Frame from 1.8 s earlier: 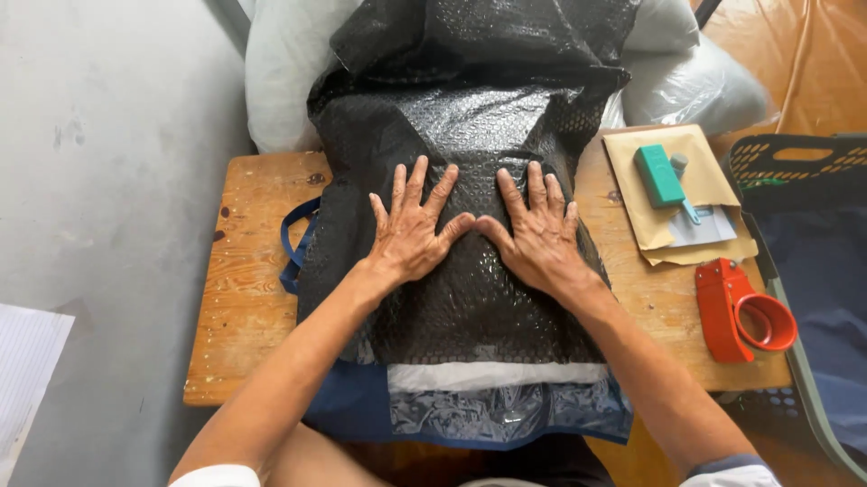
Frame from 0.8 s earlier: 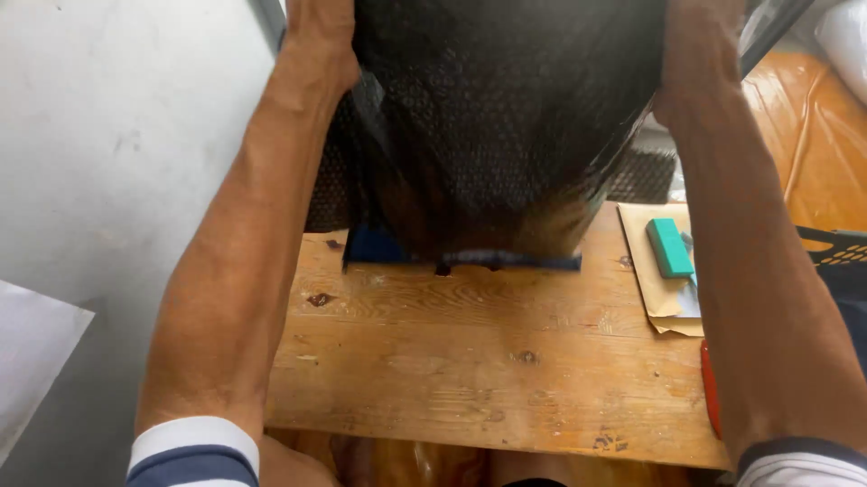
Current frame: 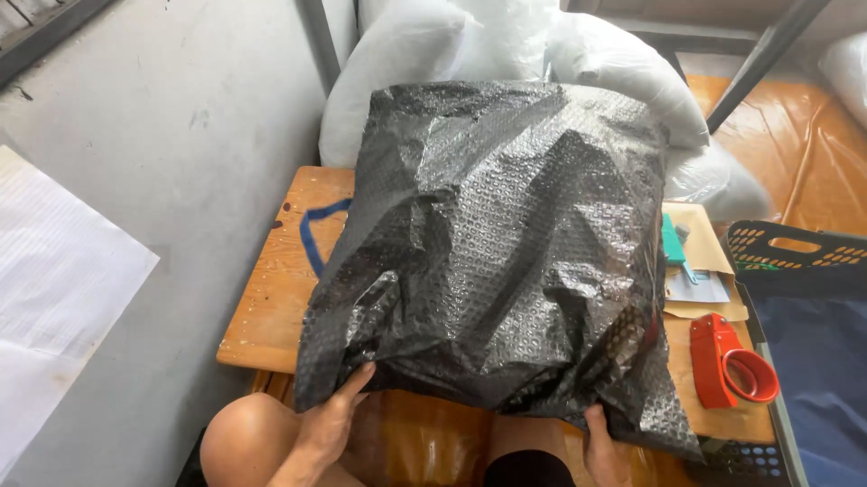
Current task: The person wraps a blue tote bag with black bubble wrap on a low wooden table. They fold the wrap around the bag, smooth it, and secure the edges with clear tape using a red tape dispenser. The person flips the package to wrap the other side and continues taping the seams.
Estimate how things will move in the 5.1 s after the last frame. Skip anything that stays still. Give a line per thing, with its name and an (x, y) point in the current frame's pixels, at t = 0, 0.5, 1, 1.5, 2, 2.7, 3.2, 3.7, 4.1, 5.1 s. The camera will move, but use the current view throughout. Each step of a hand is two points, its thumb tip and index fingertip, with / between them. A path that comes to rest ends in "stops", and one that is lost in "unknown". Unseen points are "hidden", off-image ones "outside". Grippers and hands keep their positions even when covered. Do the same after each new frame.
black bubble wrap sheet: (501, 250) (486, 273) (480, 280) (485, 260) (485, 246) (498, 125) (553, 188) (497, 251) stops
blue tote bag with white contents: (314, 230) hidden hidden hidden hidden hidden hidden (466, 333) (471, 334) (446, 335)
left hand: (368, 365)/(362, 345) (307, 344)/(306, 325) (314, 250)/(335, 257) (388, 176)/(379, 178) (396, 164)/(382, 165) outside/(371, 26) (360, 237)/(361, 228) (304, 349)/(332, 334) (342, 229)/(354, 261) (345, 260)/(336, 268)
right hand: (593, 400)/(606, 409) (685, 409)/(687, 397) (637, 279)/(626, 298) (579, 204)/(591, 211) (566, 170)/(576, 191) (588, 192)/(590, 202) (635, 390)/(628, 381) (676, 426)/(666, 403) (651, 319)/(647, 316) (641, 297)/(655, 295)

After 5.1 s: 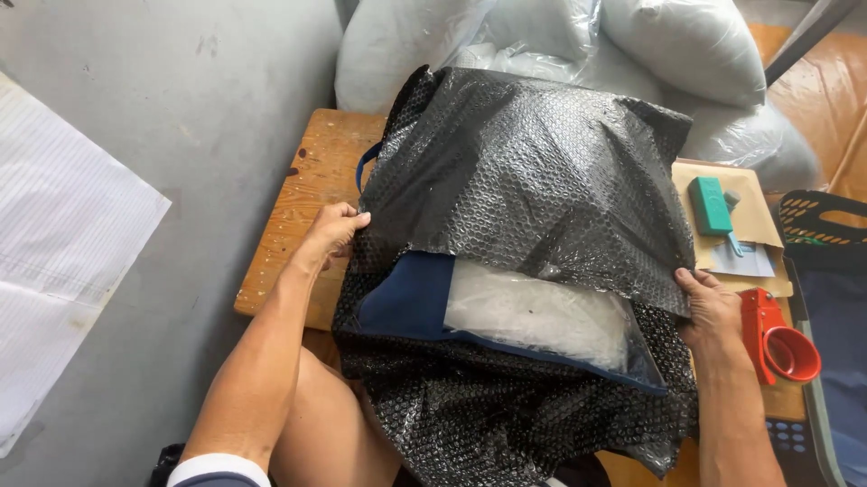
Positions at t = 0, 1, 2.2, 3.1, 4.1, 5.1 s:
black bubble wrap sheet: (528, 210) (514, 172) (523, 201) (520, 226) (523, 226) (525, 249)
blue tote bag with white contents: (501, 308) (501, 308) (501, 308) (506, 326) (522, 317) (565, 324)
left hand: (368, 214)/(357, 222) (414, 72)/(410, 69) (431, 180)/(420, 146) (403, 353)/(345, 305) (412, 365)/(379, 320) (448, 465)/(426, 473)
right hand: (680, 269)/(696, 268) (507, 251)/(512, 206) (685, 213)/(700, 201) (568, 341)/(558, 353) (586, 321)/(572, 327) (633, 481)/(635, 470)

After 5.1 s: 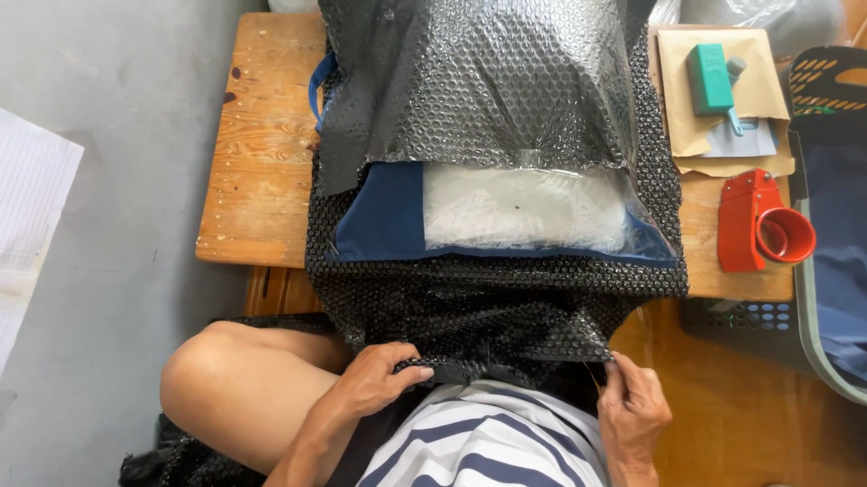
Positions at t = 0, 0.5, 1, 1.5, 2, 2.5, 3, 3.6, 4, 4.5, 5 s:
black bubble wrap sheet: (494, 142) (490, 152) (484, 110) (491, 120) (481, 128) (498, 118) (493, 114) stops
left hand: (429, 369)/(408, 379) (239, 152)/(238, 193) outside (332, 9)/(323, 13) (339, 8)/(330, 12) (363, 44)/(350, 48) outside/(294, 7) outside outside outside outside
right hand: (613, 363)/(615, 353) (800, 278)/(797, 252) outside (645, 11)/(654, 9) (622, 33)/(623, 26) (657, 10)/(664, 7) outside outside outside outside outside

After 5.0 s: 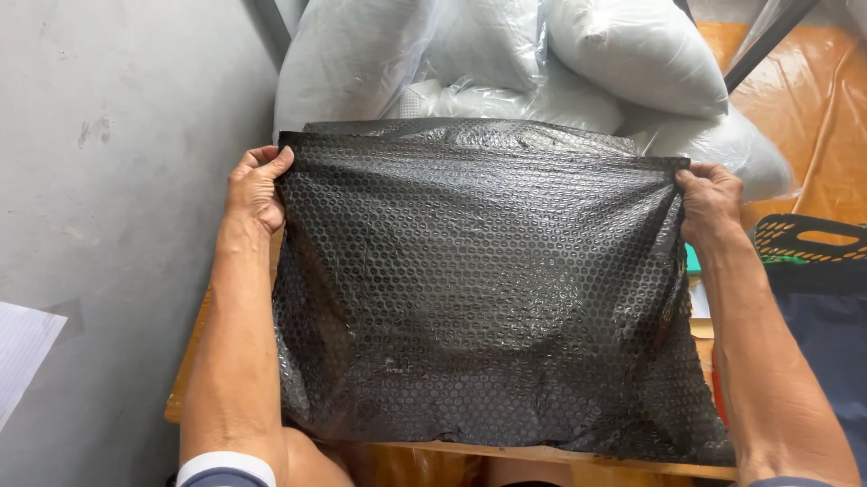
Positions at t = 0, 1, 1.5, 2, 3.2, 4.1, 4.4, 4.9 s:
left hand: (290, 149)/(274, 153) (293, 153)/(281, 151) (295, 155)/(284, 152) (303, 163)/(288, 163) (313, 182)/(307, 184) (311, 177)/(306, 172) (292, 157)/(288, 152) (315, 161)/(311, 155)
right hand: (676, 169)/(687, 167) (678, 169)/(690, 160) (676, 170)/(696, 157) (672, 172)/(682, 166) (641, 193)/(645, 184) (640, 191)/(653, 185) (669, 170)/(691, 162) (646, 177)/(659, 160)

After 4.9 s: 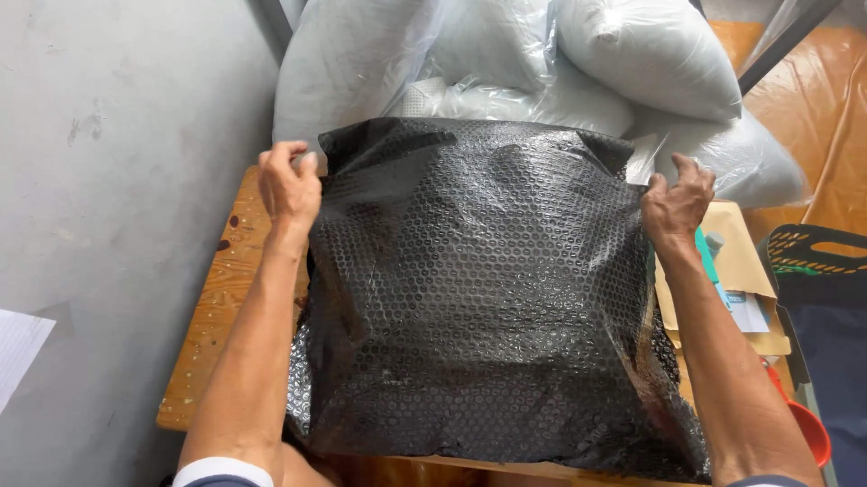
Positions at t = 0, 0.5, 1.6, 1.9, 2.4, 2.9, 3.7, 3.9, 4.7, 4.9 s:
black bubble wrap sheet: (481, 291) (487, 290) (482, 334) (471, 362) (482, 367) (480, 366) (471, 368) (474, 370) (477, 387) (470, 388)
left hand: (315, 157)/(311, 151) (479, 165)/(472, 156) (470, 203)/(454, 202) (482, 239)/(474, 222) (485, 249)/(473, 238) (477, 224)/(473, 209) (426, 192)/(425, 195) (521, 266)/(509, 226) (534, 278)/(505, 223) (520, 259)/(503, 218)
right hand: (655, 179)/(669, 162) (541, 162)/(541, 147) (548, 202)/(557, 204) (550, 248)/(562, 247) (556, 238)/(566, 237) (544, 236)/(559, 233) (468, 280)/(489, 228) (489, 272)/(498, 221) (533, 287)/(553, 232) (483, 331)/(507, 269)

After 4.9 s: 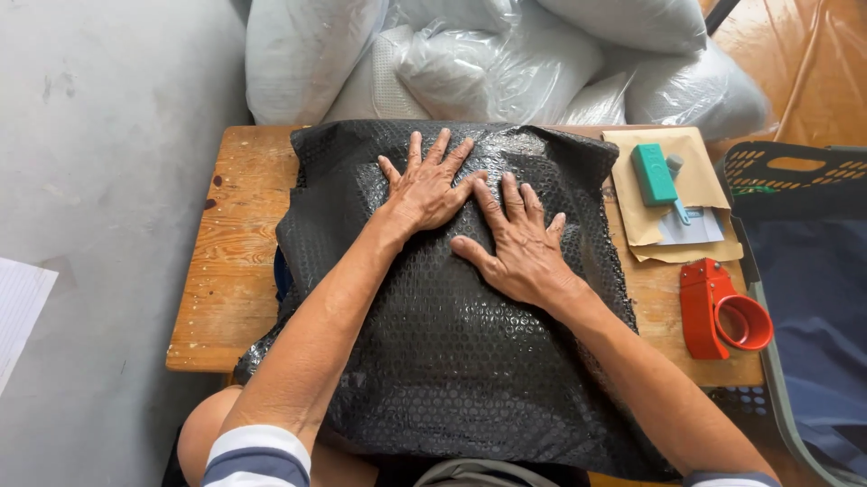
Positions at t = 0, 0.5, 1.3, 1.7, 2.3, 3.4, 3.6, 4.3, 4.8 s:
black bubble wrap sheet: (447, 295) (444, 290) (481, 294) (476, 295) (465, 291) (469, 299) (469, 296) (490, 291) (484, 293)
piece of clear tape: hidden hidden hidden hidden (709, 401) (603, 205) (609, 192) (595, 155) (589, 161)
left hand: (485, 173)/(471, 141) (486, 171)/(447, 135) (549, 231)/(518, 186) (560, 220)/(532, 177) (547, 220)/(537, 174) (547, 186)/(548, 175) (542, 187)/(544, 179) (565, 187)/(572, 150) (546, 186)/(548, 160)
right hand: (453, 236)/(474, 183) (490, 190)/(523, 161) (674, 352)/(658, 343) (704, 399)/(674, 388) (710, 402)/(722, 411) (609, 208)/(625, 151) (616, 198)/(627, 137) (581, 182)/(647, 112) (578, 181)/(639, 111)

